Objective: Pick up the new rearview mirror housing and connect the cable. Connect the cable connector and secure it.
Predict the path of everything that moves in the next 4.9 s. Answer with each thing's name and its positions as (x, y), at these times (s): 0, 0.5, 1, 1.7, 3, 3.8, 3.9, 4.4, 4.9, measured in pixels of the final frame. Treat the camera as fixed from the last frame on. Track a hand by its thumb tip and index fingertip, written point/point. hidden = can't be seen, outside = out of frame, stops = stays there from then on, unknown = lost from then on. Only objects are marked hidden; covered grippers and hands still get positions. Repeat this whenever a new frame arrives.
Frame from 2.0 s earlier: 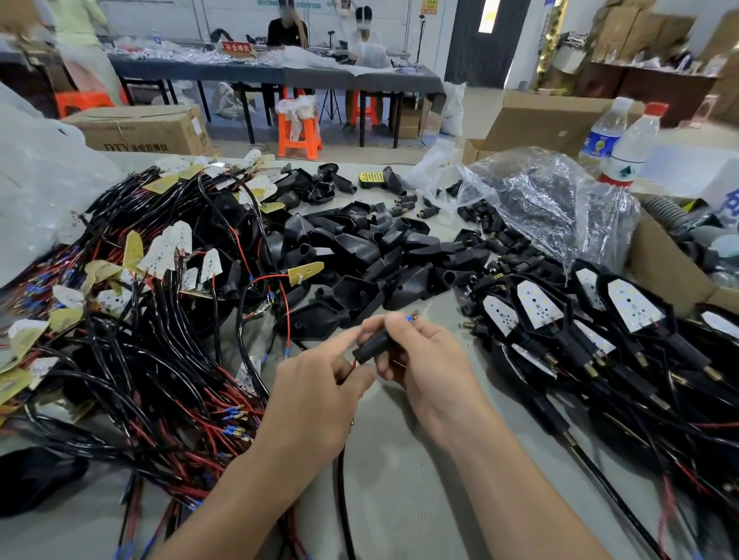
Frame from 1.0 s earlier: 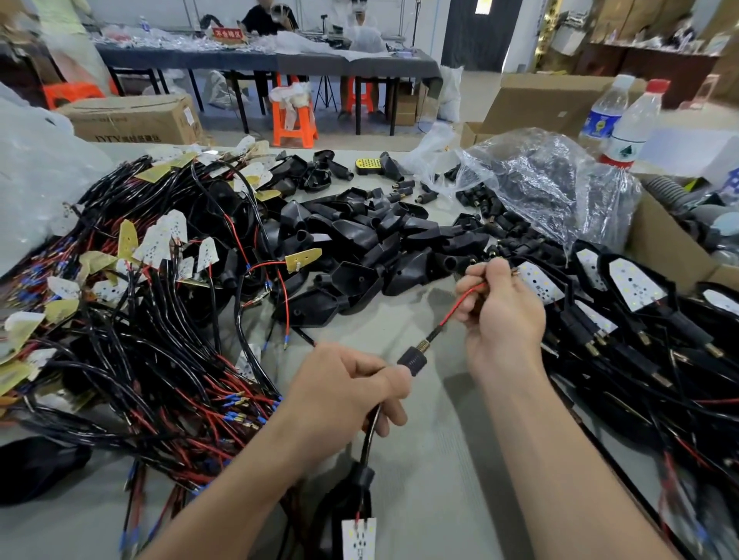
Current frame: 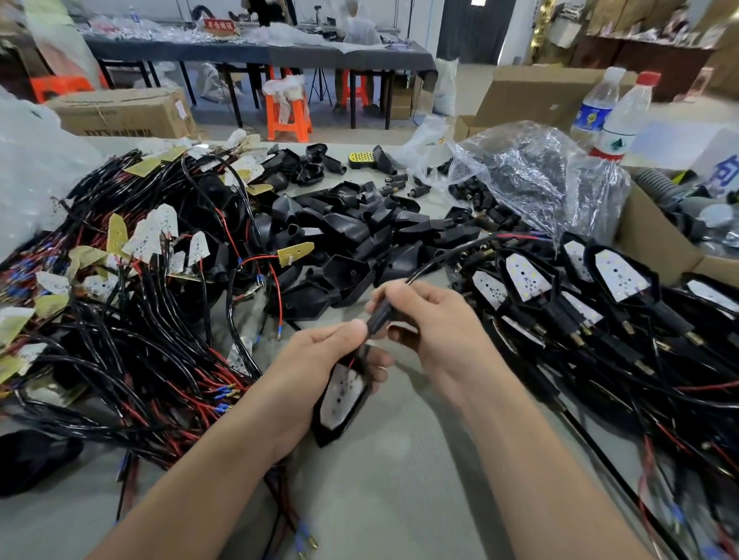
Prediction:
black mirror housing with white LED board and cable: (341, 398) (355, 346) (342, 345) (356, 345) (630, 270) (624, 275) stops
black cylindrical connector stem: (380, 316) (403, 307) (390, 318) (390, 327) hidden hidden hidden hidden hidden
black mirror housing shell: hidden hidden hidden hidden hidden (317, 310) (314, 313) (316, 299) (263, 282)
left hand: (363, 327)/(388, 341) (352, 343)/(375, 328) (340, 330)/(366, 322) (350, 331)/(375, 321) (357, 327)/(366, 324) (324, 345)/(324, 334) (322, 339)/(318, 313) (305, 318)/(320, 308) (263, 278)/(276, 264)
right hand: (385, 291)/(373, 304) (405, 276)/(408, 295) (386, 288)/(401, 311) (382, 304)/(413, 330) (622, 331)/(608, 268) (348, 326)/(339, 299) (365, 323)/(357, 311) (318, 316)/(304, 284) (317, 320)/(298, 296)

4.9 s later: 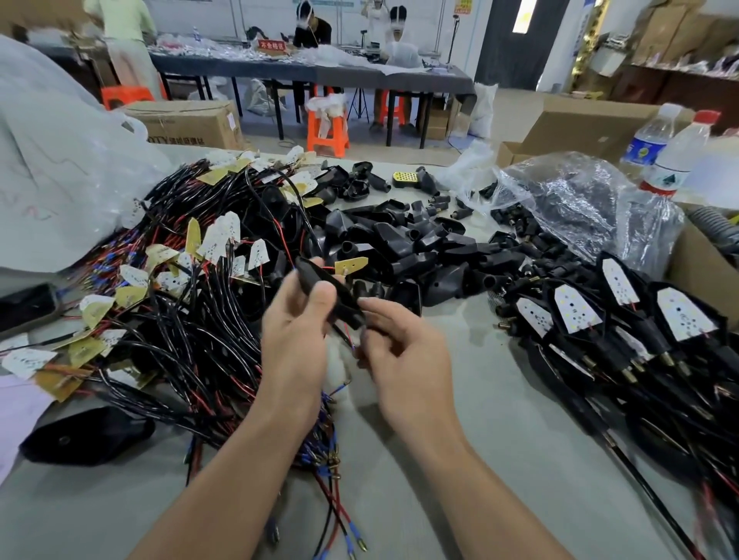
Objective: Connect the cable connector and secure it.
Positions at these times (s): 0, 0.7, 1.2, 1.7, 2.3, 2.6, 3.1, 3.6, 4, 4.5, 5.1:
black mirror housing shell: (328, 291) (284, 295) (382, 342) (377, 365) (373, 344) (352, 336) (358, 339) (368, 312) (383, 322) (380, 318) (368, 302)
cable with yellow and white LED board: hidden (417, 304) (433, 320) (446, 308) (430, 296) (447, 278) (463, 285) (467, 273) (479, 271) stops
left hand: (326, 287)/(342, 276) (271, 279)/(302, 270) (377, 326)/(408, 310) (389, 374)/(429, 343) (397, 365)/(412, 335) (363, 308)/(376, 315) (360, 327)/(385, 307) (383, 334)/(377, 283) (387, 340)/(396, 288) (387, 338)/(392, 284) (377, 322)/(376, 274)
right hand: (371, 331)/(357, 307) (432, 270)/(423, 268) (439, 282)/(424, 278) (454, 291)/(441, 284) (437, 278)/(419, 287) (429, 284)/(427, 287) (457, 272)/(454, 284) (445, 274)/(446, 291) (448, 274)/(446, 285) (435, 275)/(435, 284) (425, 276)/(432, 280)

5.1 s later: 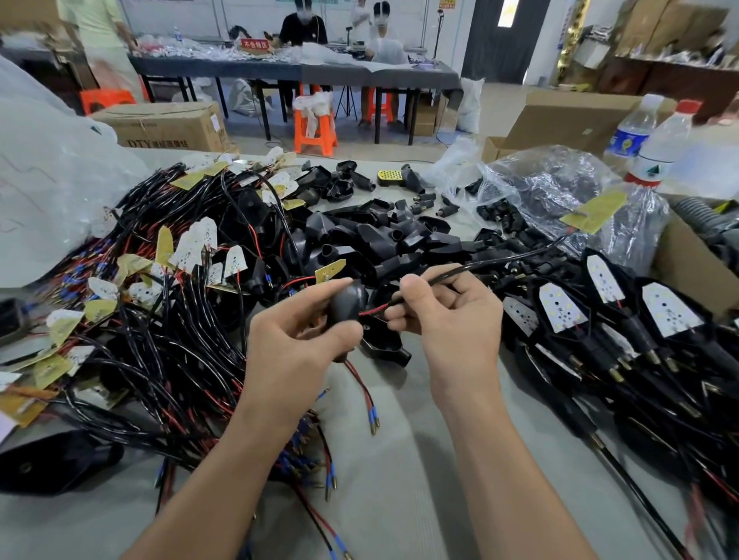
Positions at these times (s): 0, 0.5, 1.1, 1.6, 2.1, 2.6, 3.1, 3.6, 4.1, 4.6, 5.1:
black mirror housing shell: (345, 309) (343, 328) (349, 328) (348, 321) (343, 321) (305, 296) (281, 283) (315, 303) (326, 305) (308, 315) (299, 289)
cable with yellow and white LED board: (455, 271) (432, 271) (437, 283) (406, 285) (369, 266) (347, 332) (365, 338) (344, 327) (349, 333) (336, 333) (366, 301)
left hand: (356, 330)/(352, 280) (325, 306)/(356, 295) (357, 327)/(369, 293) (337, 303)/(363, 312) (330, 305)/(362, 309) (286, 288)/(318, 287) (256, 279)/(271, 266) (305, 289)/(313, 273) (299, 286)/(327, 290) (275, 285)/(308, 277) (291, 287)/(293, 276)
right hand: (404, 280)/(412, 284) (382, 298)/(382, 303) (378, 311)/(380, 311) (364, 329)/(370, 321) (340, 329)/(358, 347) (365, 353)/(337, 297) (434, 361)/(403, 365) (347, 331)/(339, 359) (353, 330)/(347, 337) (340, 355)/(334, 364) (384, 323)/(366, 309)

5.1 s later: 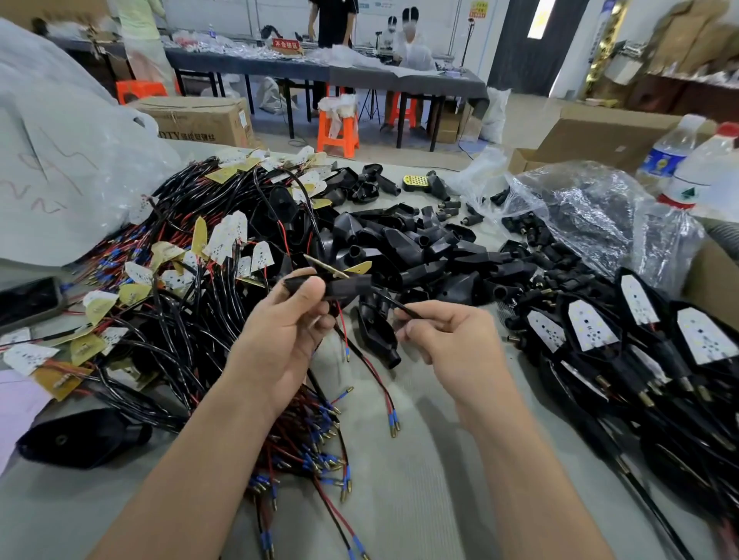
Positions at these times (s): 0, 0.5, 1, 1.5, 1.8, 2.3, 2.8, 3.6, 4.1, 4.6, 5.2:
black mirror housing shell: (329, 288) (328, 290) (393, 357) (472, 522) (473, 528) (492, 558) outside (482, 558) outside outside (480, 559)
cable with yellow and white LED board: (393, 304) (393, 295) (431, 288) (409, 374) (384, 380) (403, 435) (407, 438) (396, 454) (396, 456) (395, 459) (402, 445)
black cylindrical connector stem: hidden hidden hidden hidden hidden hidden (433, 339) (449, 320) (439, 326) (429, 328) (425, 324)
left hand: (323, 284)/(324, 274) (322, 285)/(330, 269) (397, 375)/(357, 360) (372, 314)/(393, 328) (342, 294)/(357, 304) (378, 327)/(387, 321) (383, 334)/(392, 324) (391, 347)/(405, 351) (379, 347)/(390, 357) (377, 339)/(391, 345) (384, 332)/(382, 317)
right hand: (409, 327)/(393, 311) (430, 300)/(416, 301) (433, 261)/(416, 249) (415, 390)/(406, 363) (403, 414)/(386, 406) (494, 327)/(488, 327) (436, 318)/(438, 319) (443, 325)/(437, 298) (433, 334)/(430, 304) (423, 336)/(426, 315) (409, 334)/(415, 317)

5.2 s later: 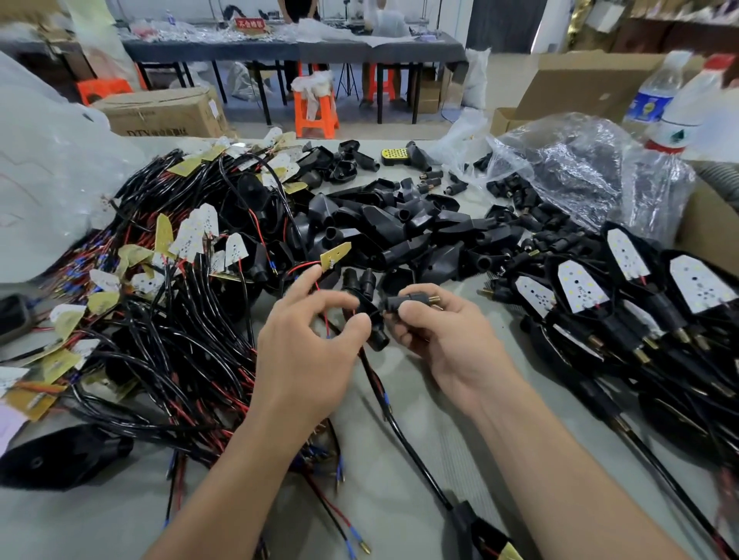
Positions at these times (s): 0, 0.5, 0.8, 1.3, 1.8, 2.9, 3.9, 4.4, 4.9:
black mirror housing shell: (482, 538) (486, 548) (481, 546) (484, 548) outside hidden hidden hidden hidden
cable with yellow and white LED board: (395, 430) (399, 430) (398, 432) (413, 419) (412, 434) (424, 429) (429, 426) (437, 436) (437, 427)
black cylindrical connector stem: (409, 303) (397, 315) (403, 318) (419, 312) (406, 323) (409, 319) (403, 323) (400, 324) (414, 317)
left hand: (366, 315)/(362, 300) (371, 321)/(378, 327) (360, 301)/(367, 334) (351, 307)/(364, 325) (372, 341)/(379, 349) (369, 327)/(376, 331) (387, 340)/(397, 344) (393, 340)/(391, 298) (402, 334)/(389, 307)
right hand: (394, 315)/(397, 297) (404, 296)/(381, 314) (417, 296)/(384, 317) (435, 297)/(401, 306) (418, 302)/(391, 322) (420, 292)/(392, 315) (408, 290)/(393, 317) (408, 287)/(390, 318) (424, 281)/(407, 311)

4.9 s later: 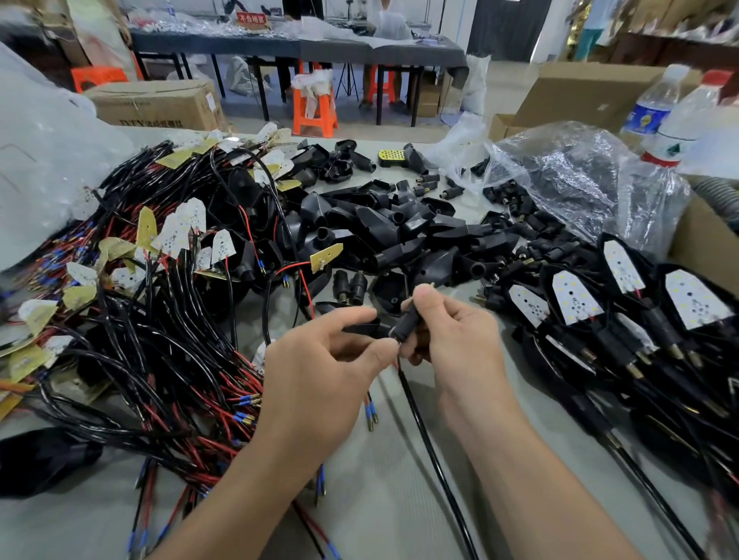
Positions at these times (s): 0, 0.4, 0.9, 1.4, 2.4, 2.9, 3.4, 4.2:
black mirror housing shell: hidden hidden hidden hidden (363, 428) (372, 343) (357, 343) (348, 343)
cable with yellow and white LED board: (425, 439) (412, 439) (410, 449) (412, 476) (464, 296) (481, 287) (484, 295) (472, 305)
black cylindrical connector stem: (405, 323) (389, 328) (407, 344) (433, 377) (417, 345) (427, 306) (426, 313) (403, 330)
left hand: (391, 341)/(379, 313) (379, 341)/(368, 306) (402, 361)/(405, 368) (446, 401)/(421, 405) (415, 363)/(413, 351) (373, 333)/(369, 307) (391, 378)/(385, 303) (337, 316)/(342, 331)
right hand: (416, 286)/(398, 317) (394, 292)/(387, 323) (414, 288)/(402, 302) (443, 280)/(428, 297) (495, 258)/(470, 270) (429, 294)/(435, 297) (435, 279)/(438, 306) (404, 297)/(431, 334)

